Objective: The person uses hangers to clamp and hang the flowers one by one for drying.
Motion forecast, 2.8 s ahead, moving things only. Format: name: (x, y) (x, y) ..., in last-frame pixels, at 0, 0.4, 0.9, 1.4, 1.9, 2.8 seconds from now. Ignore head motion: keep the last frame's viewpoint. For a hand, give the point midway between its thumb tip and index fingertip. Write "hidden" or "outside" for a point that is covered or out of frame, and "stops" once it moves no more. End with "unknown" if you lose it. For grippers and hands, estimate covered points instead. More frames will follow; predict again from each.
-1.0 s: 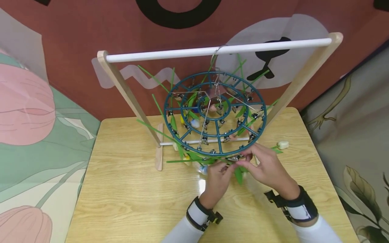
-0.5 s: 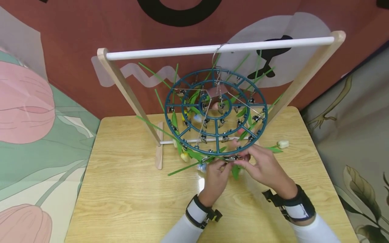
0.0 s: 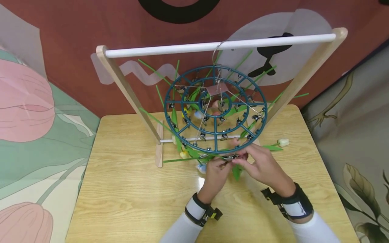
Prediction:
red tulip with green stem: (205, 158) (200, 155) (186, 154) (182, 145) (175, 142) hidden
left hand: (239, 159) (233, 159) (214, 155) (204, 149) (199, 147) unknown
right hand: (237, 159) (237, 156) (257, 152) (264, 152) (272, 153) unknown

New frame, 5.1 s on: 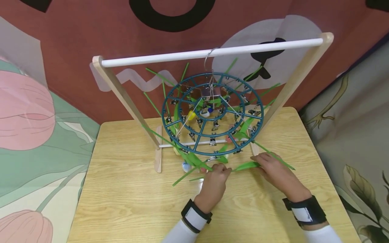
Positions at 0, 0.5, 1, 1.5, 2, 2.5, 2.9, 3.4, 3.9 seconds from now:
white tulip with green stem: (233, 169) (238, 173) (234, 174) (222, 173) (212, 173) (210, 169) (211, 160) (207, 161) hidden
left hand: (229, 172) (222, 177) (209, 174) (223, 176) (235, 175) (239, 177) (237, 175) (233, 169) unknown
right hand: (256, 164) (262, 169) (261, 171) (250, 177) (243, 173) (245, 145) (242, 151) (238, 159) unknown

